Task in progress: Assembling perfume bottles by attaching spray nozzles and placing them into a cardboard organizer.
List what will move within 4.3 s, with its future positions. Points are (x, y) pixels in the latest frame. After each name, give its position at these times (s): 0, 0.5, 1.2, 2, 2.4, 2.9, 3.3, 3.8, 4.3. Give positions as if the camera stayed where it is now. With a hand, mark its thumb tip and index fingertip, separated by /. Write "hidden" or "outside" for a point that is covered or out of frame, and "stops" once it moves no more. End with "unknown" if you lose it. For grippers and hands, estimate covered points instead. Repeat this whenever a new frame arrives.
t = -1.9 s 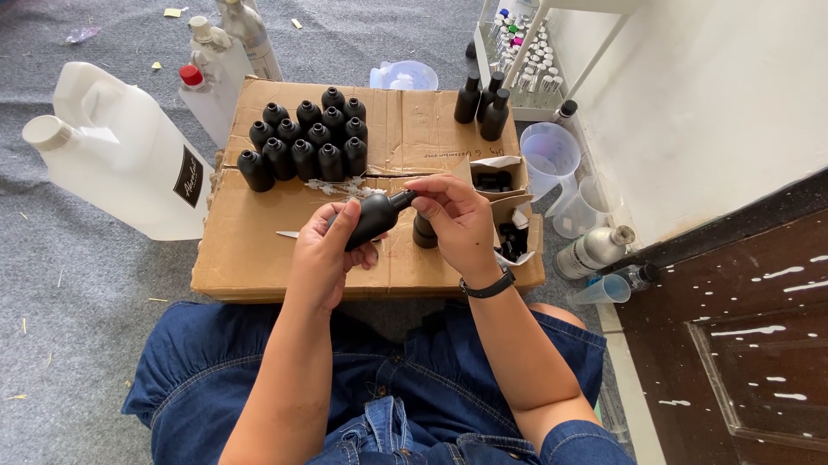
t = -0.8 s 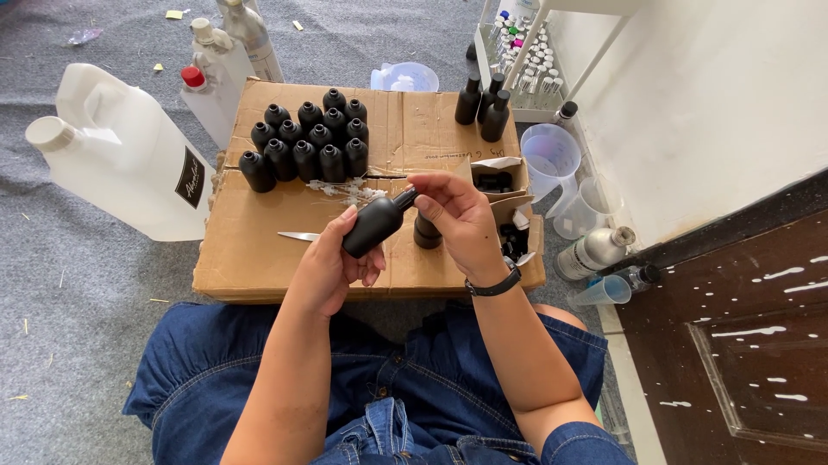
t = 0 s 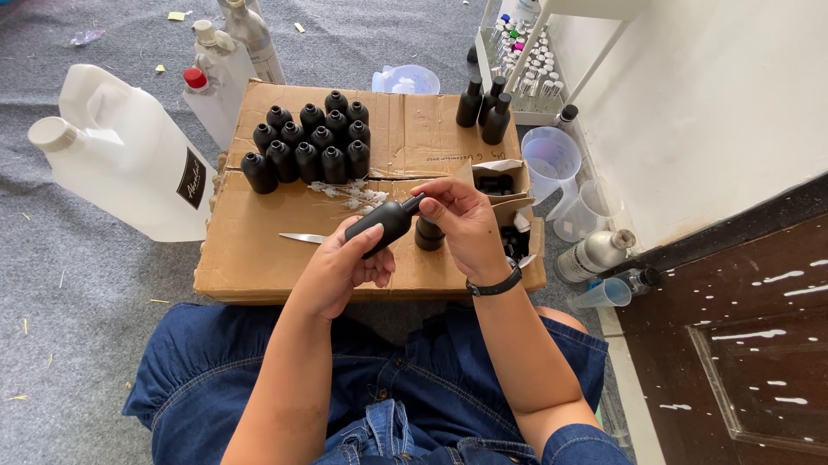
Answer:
left hand: (375, 225)/(380, 230) (372, 220)/(383, 235) (378, 232)/(380, 229) (371, 222)/(379, 222) (377, 228)/(379, 227) (366, 219)/(380, 226) (377, 235)/(378, 223) (362, 219)/(378, 233) (348, 213)/(375, 228)

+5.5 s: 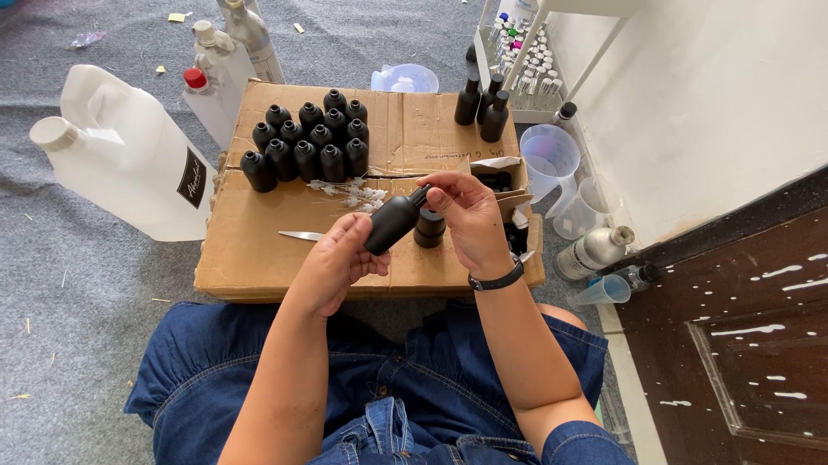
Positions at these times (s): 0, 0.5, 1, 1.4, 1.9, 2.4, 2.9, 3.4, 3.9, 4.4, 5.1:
left hand: (362, 217)/(378, 223) (369, 221)/(382, 228) (377, 231)/(379, 217) (375, 228)/(378, 223) (365, 219)/(380, 231) (374, 235)/(375, 220) (364, 222)/(376, 225) (361, 217)/(380, 225) (380, 239)/(381, 226) (370, 225)/(383, 231) (376, 236)/(381, 225)

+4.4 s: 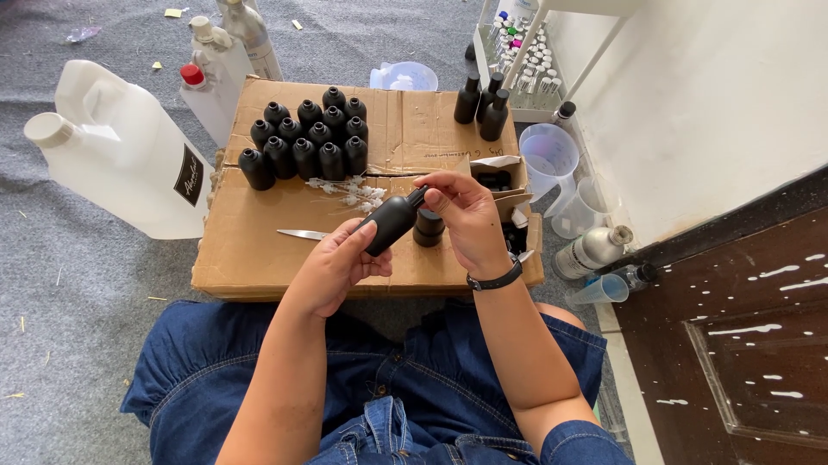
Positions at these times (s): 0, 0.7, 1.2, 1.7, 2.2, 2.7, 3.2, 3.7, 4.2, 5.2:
left hand: (370, 223)/(383, 230) (375, 234)/(381, 223) (361, 219)/(381, 235) (372, 232)/(374, 219) (357, 214)/(372, 224) (346, 211)/(366, 218) (366, 228)/(374, 222) (365, 220)/(376, 227) (375, 233)/(378, 220) (394, 229)/(398, 210)
right hand: (429, 190)/(426, 179) (430, 188)/(427, 178) (430, 188)/(427, 176) (433, 187)/(429, 176) (430, 189)/(427, 177) (425, 190)/(423, 178) (426, 190)/(423, 178) (426, 191)/(423, 179) (431, 189)/(427, 178) (439, 170)/(428, 162)

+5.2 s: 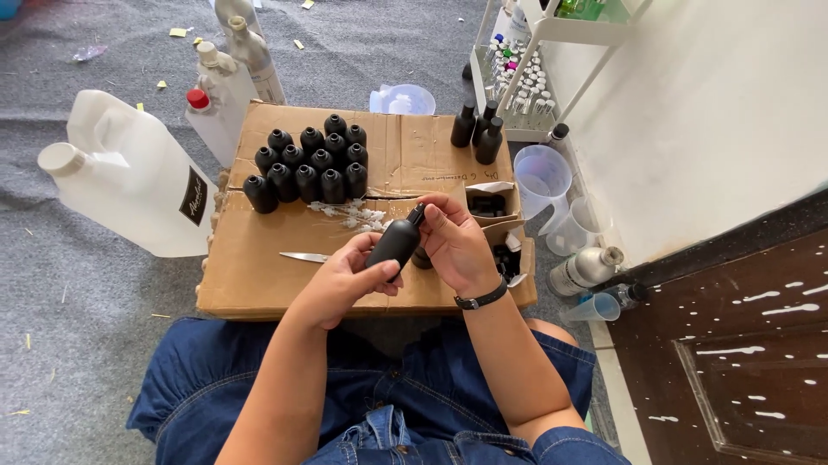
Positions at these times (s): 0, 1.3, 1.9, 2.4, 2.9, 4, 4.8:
matte black perfume bottle with spray nozzle: (395, 245) (361, 221) (360, 221) (364, 224) (366, 229) (362, 229) (359, 226)
left hand: (391, 263)/(395, 243) (338, 214)/(356, 219) (342, 210)/(358, 224) (354, 216)/(367, 221) (348, 213)/(365, 221) (342, 210)/(363, 223) (353, 216)/(363, 224)
right hand: (433, 207)/(423, 200) (397, 179)/(387, 168) (391, 177)/(381, 167) (388, 182)/(392, 169) (391, 184)/(393, 174) stops

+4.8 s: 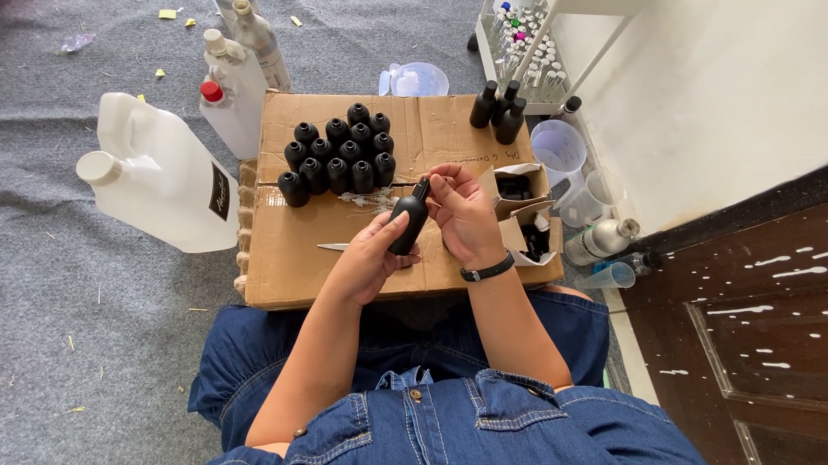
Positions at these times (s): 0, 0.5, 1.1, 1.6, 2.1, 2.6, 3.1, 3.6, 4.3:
left hand: (402, 213)/(410, 219) (403, 217)/(408, 220) (406, 219)/(415, 221) (415, 225)/(415, 222) (404, 219)/(416, 222) (406, 220)/(411, 221) (392, 208)/(409, 212) (396, 208)/(412, 214) (383, 203)/(416, 212)
right hand: (437, 176)/(437, 171) (437, 175)/(437, 171) (433, 176)/(431, 170) (433, 178)/(431, 174) (434, 177)/(432, 176) (432, 180)/(430, 177) (432, 178)/(432, 176) (425, 180)/(425, 179) (381, 267)/(407, 184)

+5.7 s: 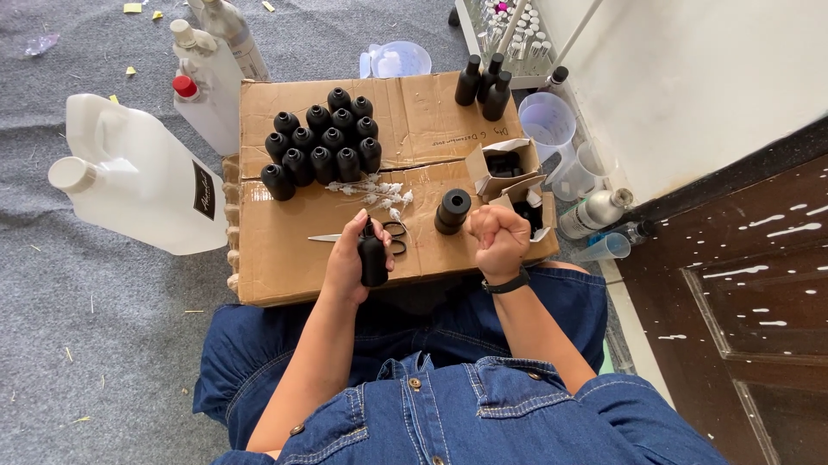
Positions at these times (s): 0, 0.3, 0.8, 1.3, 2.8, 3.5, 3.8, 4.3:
matte black perfume bottle with spray nozzle: (371, 257) (354, 255) (351, 253) (352, 254) (378, 222) (373, 230) (376, 234) (380, 237)
left hand: (358, 209)/(377, 237) (333, 213)/(354, 235) (335, 216)/(353, 237) (336, 219)/(355, 237) (359, 177)/(385, 190) (365, 185)/(378, 188) (367, 185)/(385, 201) (369, 192)/(388, 200)
right hand: (484, 210)/(490, 246) (523, 188)/(523, 214) (511, 167)/(502, 164) (500, 184)/(493, 181) (377, 195)/(379, 169) (358, 269)/(371, 167) (361, 269)/(379, 171) (366, 275)/(378, 179)

